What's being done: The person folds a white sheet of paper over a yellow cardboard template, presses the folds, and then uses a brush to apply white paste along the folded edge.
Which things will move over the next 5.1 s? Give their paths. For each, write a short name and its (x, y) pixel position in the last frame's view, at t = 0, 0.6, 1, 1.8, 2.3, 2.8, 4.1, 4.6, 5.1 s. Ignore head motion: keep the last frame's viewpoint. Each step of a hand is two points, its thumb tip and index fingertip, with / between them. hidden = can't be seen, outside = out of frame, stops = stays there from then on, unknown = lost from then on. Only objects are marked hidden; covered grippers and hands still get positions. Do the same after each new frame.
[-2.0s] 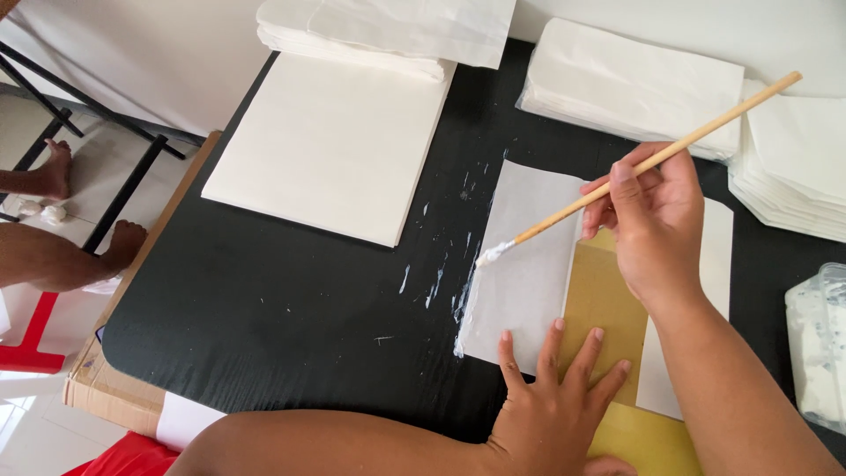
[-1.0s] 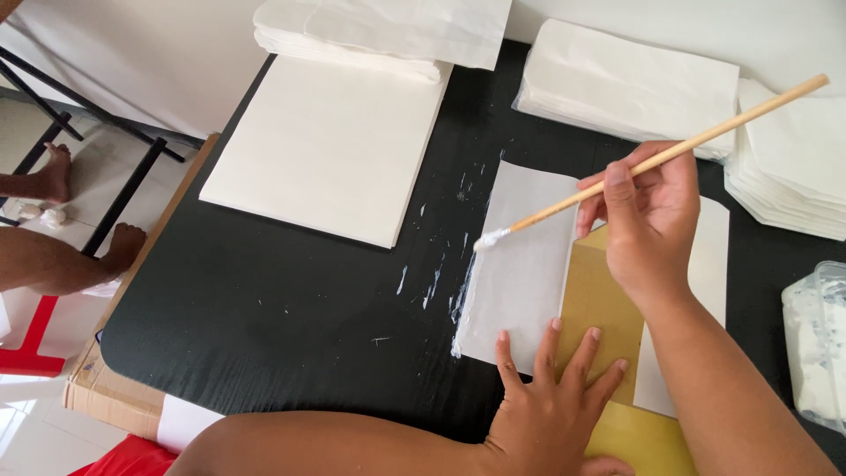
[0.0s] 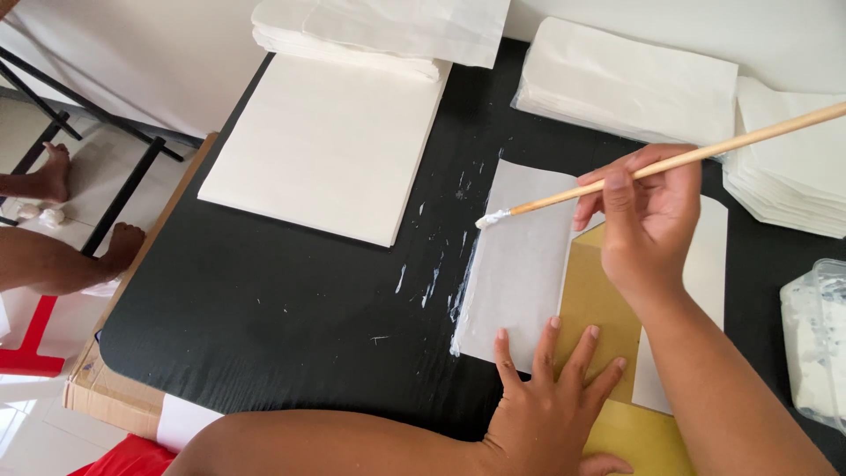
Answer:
long wooden paste brush: (668, 163) (664, 153) (656, 113) (591, 99) (597, 112) (597, 109) outside outside outside
right hand: (616, 167)/(630, 169) (620, 157)/(636, 144) (616, 118)/(635, 111) (560, 100)/(581, 103) (568, 131)/(565, 112) (565, 124)/(564, 107) outside outside outside

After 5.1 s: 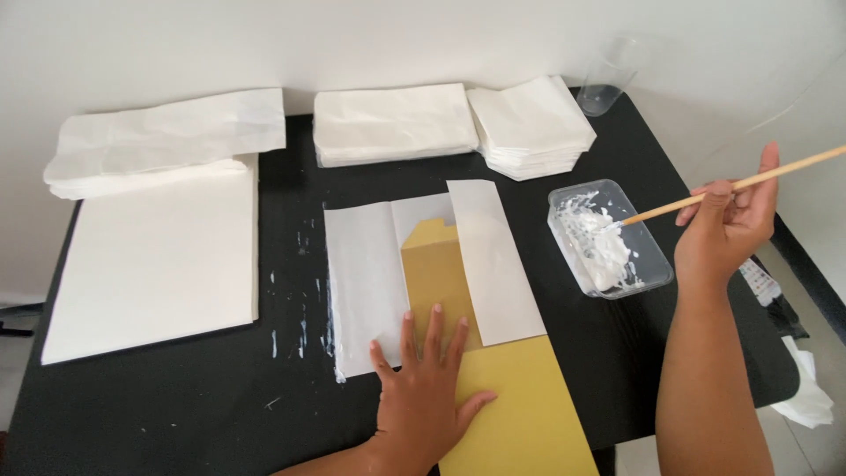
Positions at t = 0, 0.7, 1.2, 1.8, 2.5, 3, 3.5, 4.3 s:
long wooden paste brush: (740, 184) (729, 185) (639, 191) (354, 152) (326, 158) (337, 142) (332, 149) (336, 132)
right hand: (729, 177)/(772, 148) (708, 185)/(723, 161) (690, 163)/(680, 153) (340, 151)/(333, 147) (311, 160)/(310, 156) (320, 149)/(318, 145) (317, 153)/(316, 148) (323, 136)/(324, 136)

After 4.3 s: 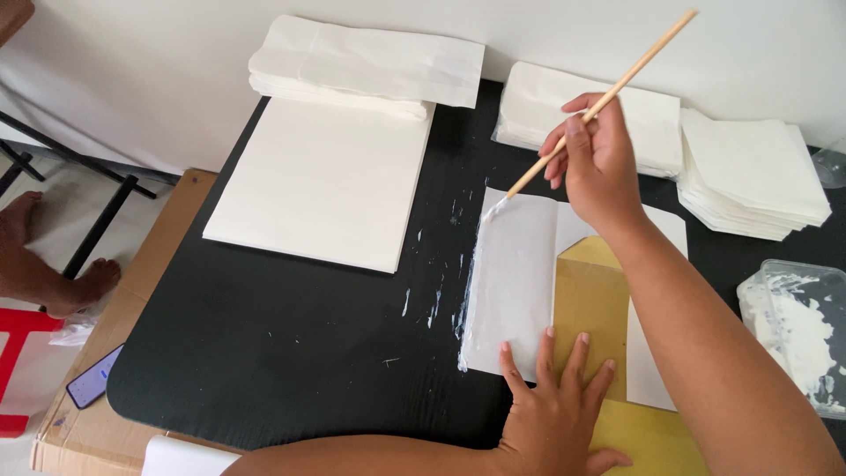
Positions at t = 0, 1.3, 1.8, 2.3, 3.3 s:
long wooden paste brush: (588, 115) (571, 106) (562, 101) (593, 96) (566, 97)
right hand: (573, 115)/(567, 115) (557, 93)/(564, 109) (552, 88)/(555, 105) (580, 84)/(584, 99) (553, 80)/(563, 100)

